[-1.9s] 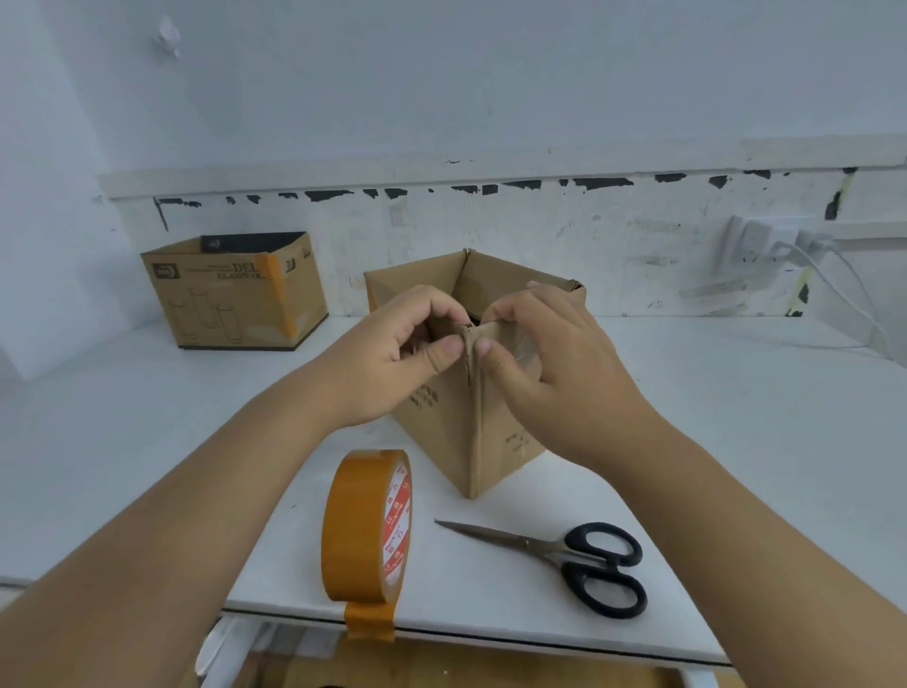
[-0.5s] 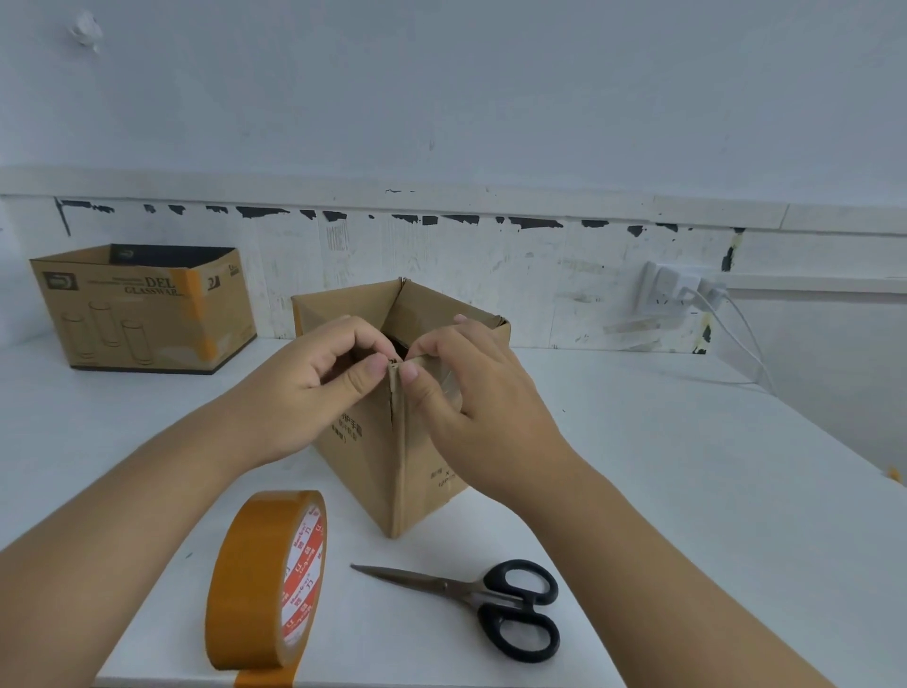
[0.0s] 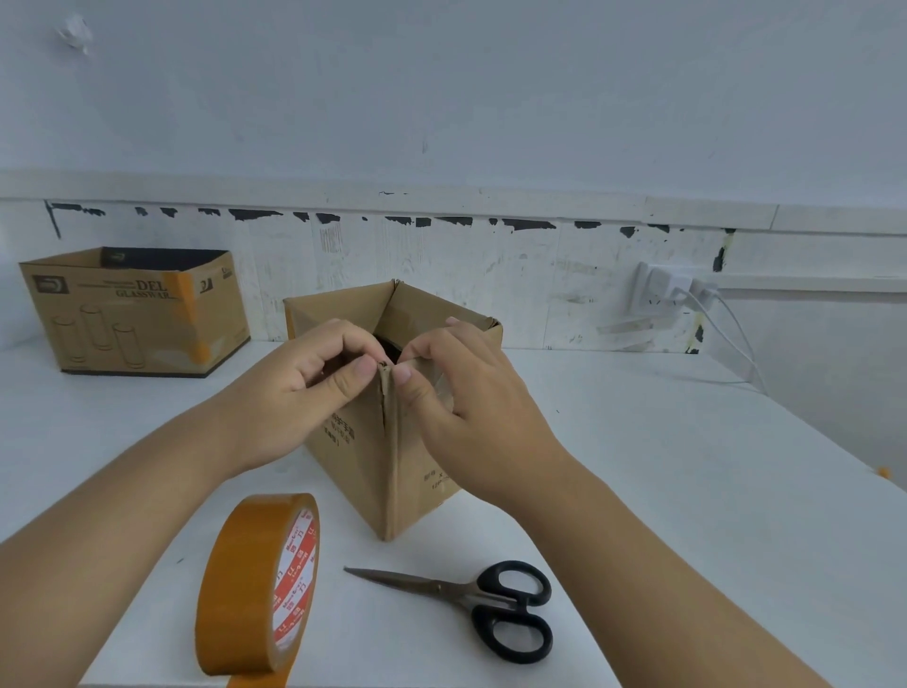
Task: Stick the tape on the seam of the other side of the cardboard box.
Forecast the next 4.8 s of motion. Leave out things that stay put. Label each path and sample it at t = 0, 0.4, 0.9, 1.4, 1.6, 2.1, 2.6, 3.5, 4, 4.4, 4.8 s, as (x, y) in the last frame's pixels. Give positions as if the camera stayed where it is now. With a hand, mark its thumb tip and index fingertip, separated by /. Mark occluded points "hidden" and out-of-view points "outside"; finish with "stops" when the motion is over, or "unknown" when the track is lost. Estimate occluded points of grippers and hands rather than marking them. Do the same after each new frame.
left hand: (379, 363)/(397, 370) (380, 368)/(399, 367) (381, 389)/(399, 364) (385, 406)/(397, 359) (381, 414)/(395, 361) (382, 418)/(394, 357) (386, 424)/(396, 354) (380, 393)/(393, 358) (380, 362)/(392, 363) stops
right hand: (398, 365)/(403, 363) (394, 365)/(400, 362) (396, 376)/(401, 362) (394, 392)/(402, 353) (394, 402)/(405, 355) (392, 412)/(403, 353) (395, 431)/(404, 358) (392, 410)/(401, 355) (394, 381)/(400, 353) (395, 362)/(394, 361) (394, 363)/(396, 362)

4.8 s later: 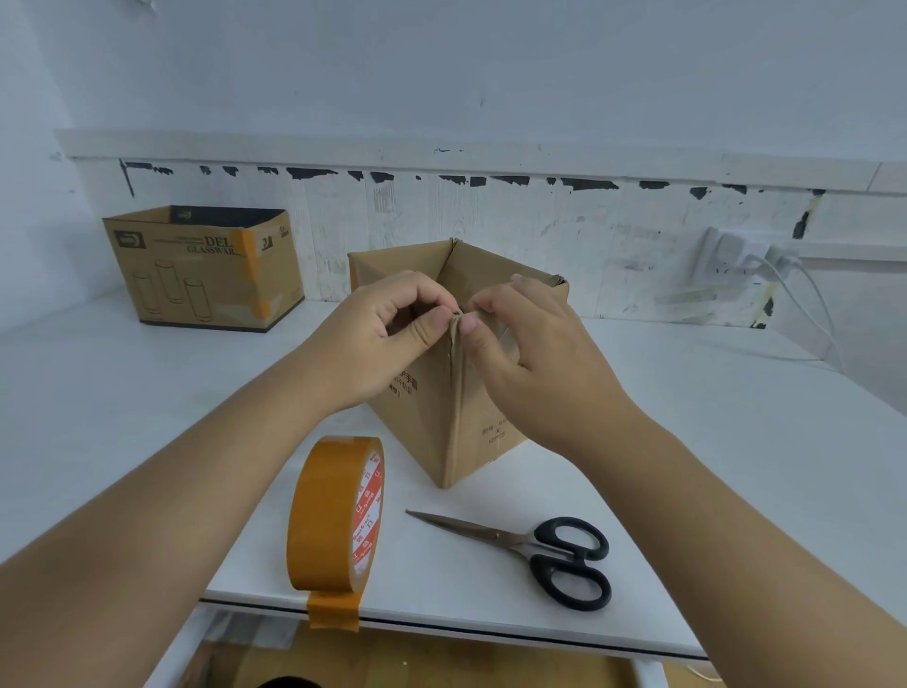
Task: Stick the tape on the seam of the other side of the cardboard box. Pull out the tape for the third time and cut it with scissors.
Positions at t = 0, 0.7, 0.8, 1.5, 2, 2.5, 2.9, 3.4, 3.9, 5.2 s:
orange tape roll: (336, 514) (336, 514) (336, 514) (336, 514) (336, 514) (336, 514) (332, 516) (337, 503) (337, 510) (336, 487)
left hand: (449, 312)/(463, 319) (461, 310)/(475, 307) (461, 309)/(475, 307) (460, 306)/(475, 304) (462, 309)/(484, 274) (338, 547)/(352, 493) (301, 638)/(288, 611) (327, 626)/(301, 619) (328, 630)/(295, 643) outside
right hand: (463, 315)/(463, 316) (471, 315)/(475, 317) (471, 313)/(475, 313) (472, 313)/(478, 306) (479, 324)/(462, 285) (390, 528)/(369, 466) (318, 623)/(329, 552) (324, 580)/(339, 573) (333, 577)/(348, 573) (343, 549)/(350, 558)

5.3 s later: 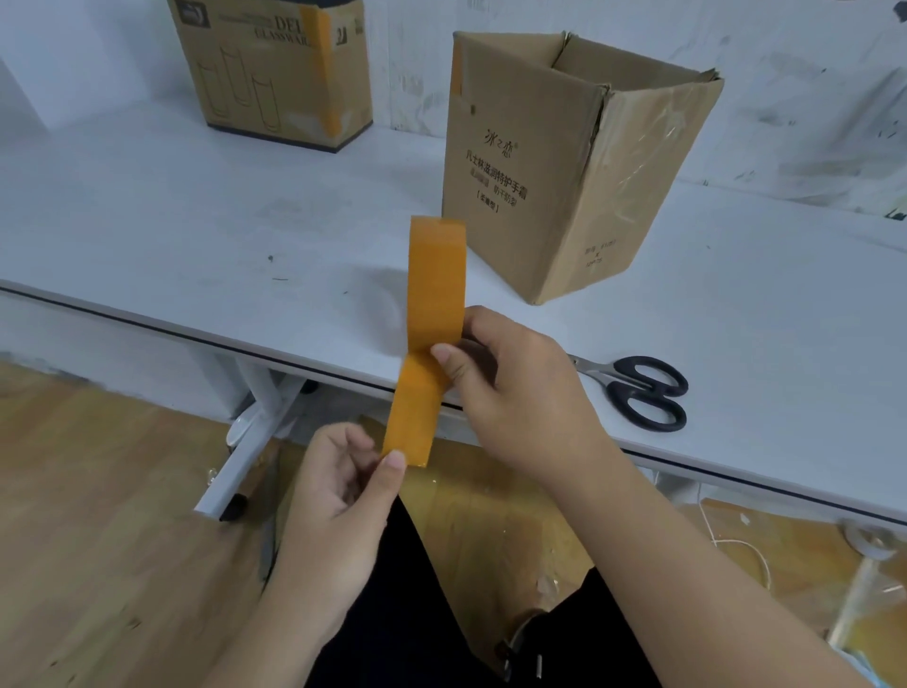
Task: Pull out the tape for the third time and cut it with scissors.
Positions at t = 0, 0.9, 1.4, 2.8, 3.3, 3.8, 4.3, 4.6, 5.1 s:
orange tape roll: (437, 285) (443, 292) (445, 308) stops
black-handled scissors: (604, 374) (604, 374) (605, 374) (605, 418) (618, 429) (578, 488) (572, 477) (555, 476) (552, 469)
left hand: (398, 462)/(380, 453) (416, 417)/(414, 442) (417, 420)/(427, 424) (420, 415)/(417, 457) (405, 401)/(407, 449) (423, 423)/(423, 450) (421, 423)/(425, 448) (420, 425)/(425, 451) (418, 423)/(413, 459)
right hand: (438, 342)/(443, 353) (449, 352)/(449, 331) (650, 368)/(629, 337) (657, 451)/(634, 436) (666, 459)/(646, 444) (593, 499)/(616, 496) (599, 485)/(621, 484) (578, 485)/(599, 481) (569, 483)/(593, 491)

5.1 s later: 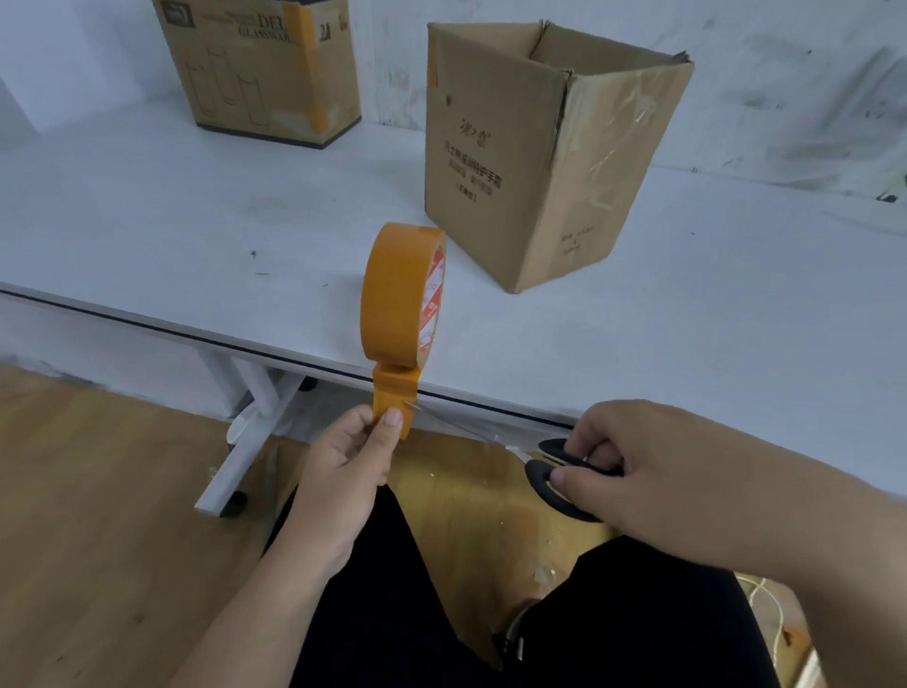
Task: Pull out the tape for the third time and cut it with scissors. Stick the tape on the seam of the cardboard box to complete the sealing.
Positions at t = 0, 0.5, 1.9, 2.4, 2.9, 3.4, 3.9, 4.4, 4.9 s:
black-handled scissors: (523, 452) (504, 440) (459, 435) (619, 333) (588, 360) stops
short piece of orange tape: hidden hidden (388, 449) (436, 420) (523, 366) (606, 197) (560, 109) (562, 119) (561, 120)
left hand: (395, 411)/(393, 447) (400, 415)/(394, 451) (400, 452)/(392, 476) unknown
right hand: (538, 464)/(563, 472) (535, 448)/(560, 458) (490, 437)/(509, 432) (665, 345)/(661, 335) (644, 315)/(637, 291) (607, 183)/(593, 213) (578, 98)/(576, 121) (575, 96)/(569, 107) (574, 92)/(579, 113)

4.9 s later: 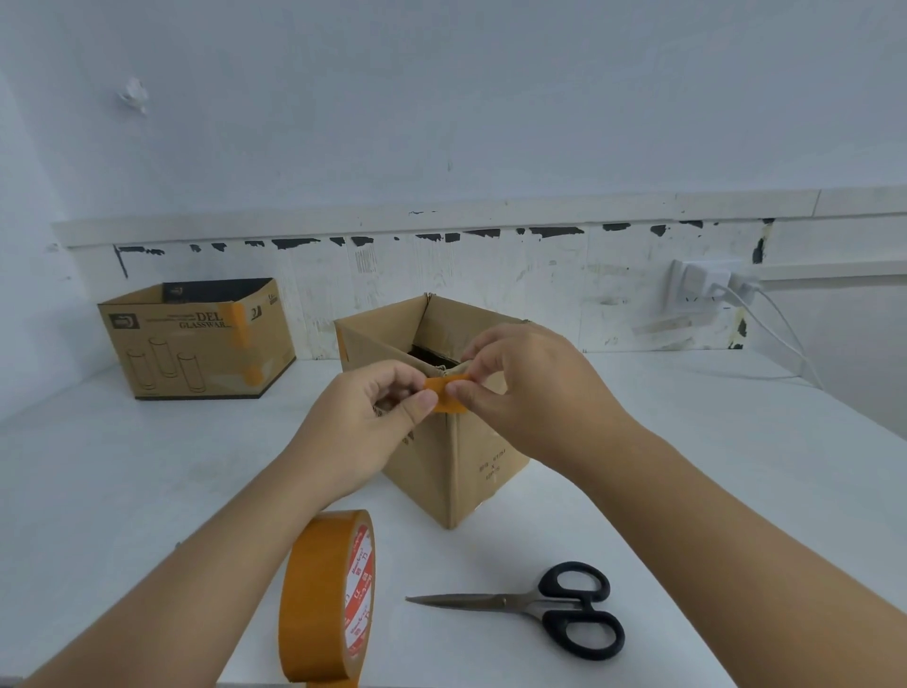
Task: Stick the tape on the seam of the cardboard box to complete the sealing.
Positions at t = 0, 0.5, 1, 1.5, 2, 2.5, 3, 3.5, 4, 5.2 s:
left hand: (430, 396)/(438, 391) (434, 390)/(399, 385) (435, 379)/(453, 376) (440, 383)/(450, 375) (439, 397)/(450, 366) (432, 399)/(446, 367) (438, 424)/(445, 365) (440, 417)/(443, 361) (441, 413)/(443, 364) (435, 380)/(446, 366)
right hand: (449, 381)/(459, 387) (443, 380)/(472, 378) (444, 370)/(448, 367) (439, 383)/(448, 366) (442, 400)/(448, 363) (456, 393)/(451, 360) (461, 406)/(449, 365) (448, 415)/(450, 361) (446, 417)/(451, 363) (453, 390)/(451, 358)

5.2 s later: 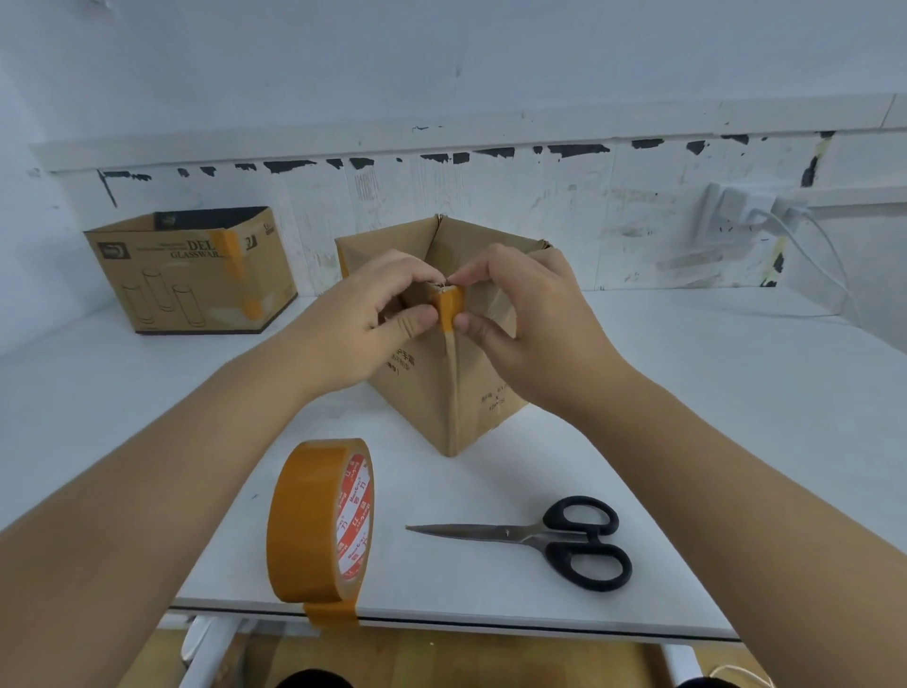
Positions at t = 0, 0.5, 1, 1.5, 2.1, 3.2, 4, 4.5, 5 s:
orange tape roll: (320, 521) (320, 521) (320, 521) (320, 521) (323, 515) (319, 507) (330, 496) stops
left hand: (436, 303)/(448, 288) (453, 339)/(450, 277) (437, 344)/(449, 249) (233, 506)/(257, 467) (318, 626)/(351, 626) (315, 649)/(322, 683) (298, 629)/outside outside (329, 643)/(353, 671)
right hand: (456, 314)/(454, 279) (446, 335)/(452, 279) (465, 346)/(455, 275) (431, 462)/(405, 443) (317, 601)/(335, 563) (337, 582)/(368, 572) (348, 562)/(380, 567) (349, 563)/(375, 553) (343, 581)/(364, 564)

